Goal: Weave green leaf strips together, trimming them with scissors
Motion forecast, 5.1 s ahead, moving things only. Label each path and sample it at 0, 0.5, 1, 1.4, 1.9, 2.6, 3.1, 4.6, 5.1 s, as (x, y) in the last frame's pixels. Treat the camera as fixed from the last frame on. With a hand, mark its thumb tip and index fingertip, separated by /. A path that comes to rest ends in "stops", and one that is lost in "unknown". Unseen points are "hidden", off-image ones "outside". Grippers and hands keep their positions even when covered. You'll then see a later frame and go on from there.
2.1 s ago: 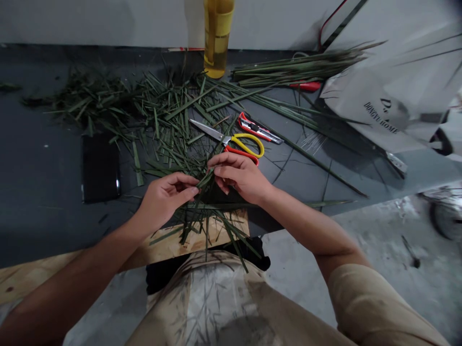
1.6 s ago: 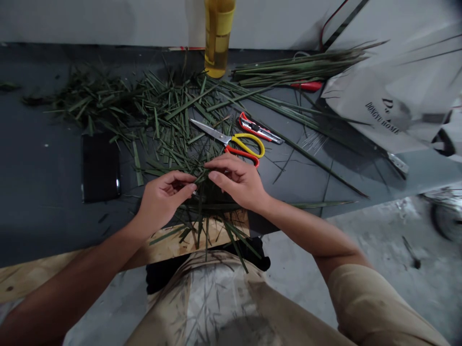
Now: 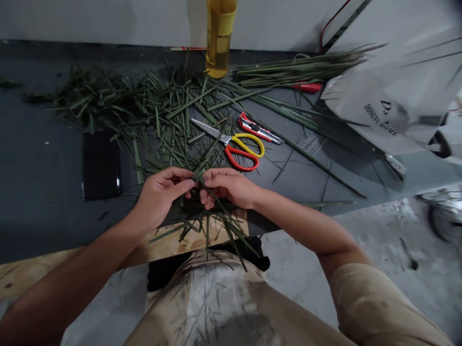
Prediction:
left hand: (196, 183)/(192, 177) (199, 185)/(198, 170) (195, 186)/(198, 174) (201, 189)/(203, 179) (201, 189)/(200, 183) (202, 188)/(201, 175) (203, 189)/(204, 182) stops
right hand: (201, 185)/(207, 187) (197, 187)/(207, 190) (193, 199)/(203, 197) (204, 200)/(212, 200) (202, 189)/(210, 192) (202, 185)/(204, 180) (200, 178)/(209, 183) (204, 196)/(210, 201) (205, 196)/(212, 201)

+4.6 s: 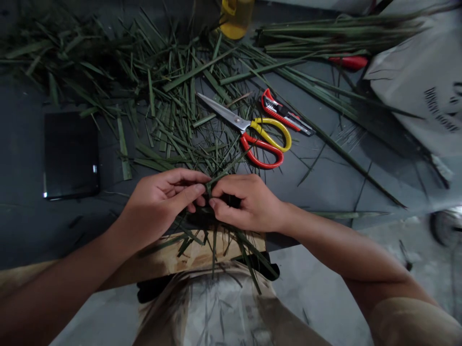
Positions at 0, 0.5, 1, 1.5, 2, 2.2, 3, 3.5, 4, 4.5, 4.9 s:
woven green leaf strips: (208, 189) (208, 189) (206, 187) (203, 180) (203, 193) (205, 193) (221, 172) (214, 188) (211, 188) (205, 185) (206, 183)
left hand: (208, 187)/(210, 183) (208, 189)/(209, 184) (206, 185)/(206, 179) (209, 187)/(204, 184) (207, 192)/(201, 183) (211, 192)/(207, 181) (176, 178)/(157, 155) (211, 190)/(203, 183) (211, 187)/(204, 188) (206, 179)/(191, 176) (204, 183)/(199, 185)
right hand: (212, 203)/(220, 211) (213, 202)/(223, 210) (209, 202)/(217, 211) (213, 178)/(202, 174) (207, 197)/(200, 193) (205, 195)/(203, 194) (226, 181)/(232, 181) (215, 196)/(224, 189) (213, 185)/(214, 187) (208, 189)/(210, 187) (210, 183)/(211, 181)

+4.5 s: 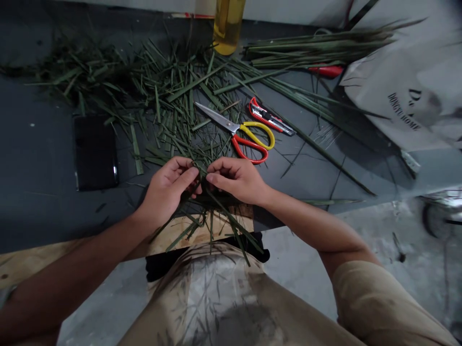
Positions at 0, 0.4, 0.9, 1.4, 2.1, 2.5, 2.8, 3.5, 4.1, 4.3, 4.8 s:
woven green leaf strips: (203, 176) (204, 175) (206, 172) (209, 167) (208, 170) (205, 171) (202, 173) stops
left hand: (203, 171)/(192, 169) (202, 175)/(198, 177) (202, 178)/(203, 182) (203, 176)/(203, 179) (207, 182)/(209, 185) (210, 186)/(194, 179) (212, 184)/(198, 163) (206, 176)/(198, 170) (204, 180)/(196, 171) (207, 182)/(199, 172) (206, 182)/(200, 180)
right hand: (205, 178)/(207, 178) (207, 174)/(207, 173) (209, 165)/(210, 167) (213, 159)/(211, 158) (211, 165)/(208, 157) (209, 170)/(202, 160) (207, 177)/(197, 166) (205, 176)/(203, 174) (205, 171)/(209, 178) (206, 170)/(209, 178) (208, 168)/(210, 174)

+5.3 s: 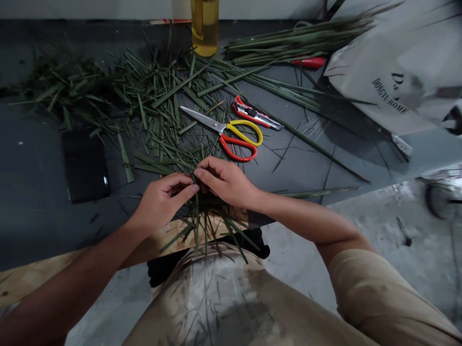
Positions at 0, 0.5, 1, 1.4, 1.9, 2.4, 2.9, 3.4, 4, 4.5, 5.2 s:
left hand: (196, 188)/(196, 190) (190, 184)/(191, 184) (194, 184)/(194, 185) (192, 184)/(192, 190) (196, 186)/(192, 194) (188, 180)/(186, 187) (192, 182)/(189, 177) (193, 181)/(188, 180) (194, 185)/(187, 186) (196, 189)/(192, 190) (197, 189)/(190, 188)
right hand: (194, 171)/(198, 179) (190, 171)/(201, 176) (192, 169)/(198, 175) (194, 167)/(199, 173) (206, 145)/(212, 156) (201, 149)/(209, 160) (192, 173)/(198, 179) (189, 175)/(198, 180) (188, 195)/(202, 195) (190, 189)/(202, 191) (193, 181)/(179, 175)

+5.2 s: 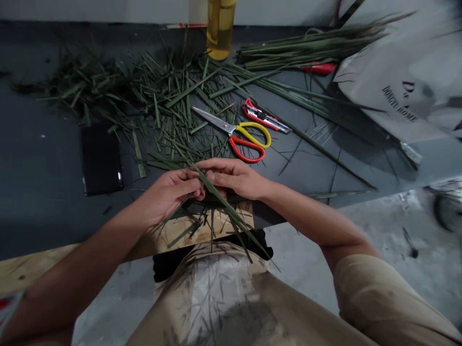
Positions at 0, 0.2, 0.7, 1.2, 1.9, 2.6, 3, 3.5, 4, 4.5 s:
woven green leaf strips: (203, 179) (203, 182) (204, 178) (200, 181) (201, 180) (199, 183) (200, 178) (197, 174) (192, 176) (200, 177)
left hand: (210, 185)/(201, 184) (211, 186)/(207, 186) (205, 185)/(204, 181) (202, 178)/(198, 175) (201, 176)/(195, 172) (198, 173)/(193, 171) (194, 171)/(191, 171) (195, 173)/(190, 171) (209, 180)/(196, 182) (203, 177)/(198, 176)
right hand: (206, 177)/(191, 171) (204, 184)/(194, 183) (206, 176)/(210, 178) (199, 178)/(210, 181) (208, 181)/(207, 178) (202, 186)/(206, 185) (213, 183)/(211, 178) (221, 158)/(208, 158) (212, 189)/(191, 184) (220, 166)/(209, 154)

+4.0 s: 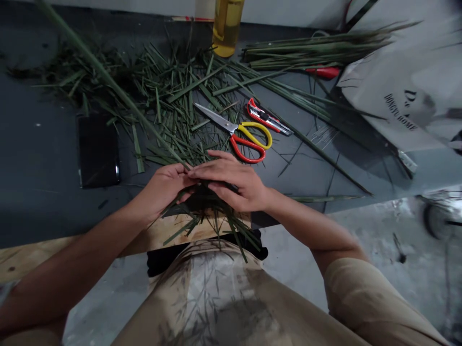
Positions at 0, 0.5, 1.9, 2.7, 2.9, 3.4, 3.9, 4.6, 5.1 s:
woven green leaf strips: (192, 174) (200, 175) (206, 174) (207, 178) (206, 176) (205, 178) (204, 176) (201, 173) (201, 173)
left hand: (209, 179)/(195, 180) (203, 176)/(197, 175) (206, 177)/(205, 172) (197, 179)/(204, 178) (197, 177)/(203, 176) (198, 177)/(202, 176) (202, 178)/(202, 178) (202, 175)/(198, 169) (200, 178)/(197, 174)
right hand: (212, 188)/(190, 182) (220, 165)/(210, 152) (206, 176)/(214, 180) (208, 180)/(217, 183) (207, 176)/(214, 180) (206, 177)/(212, 182) (206, 179)/(210, 183) (200, 179)/(204, 183) (210, 169)/(202, 158)

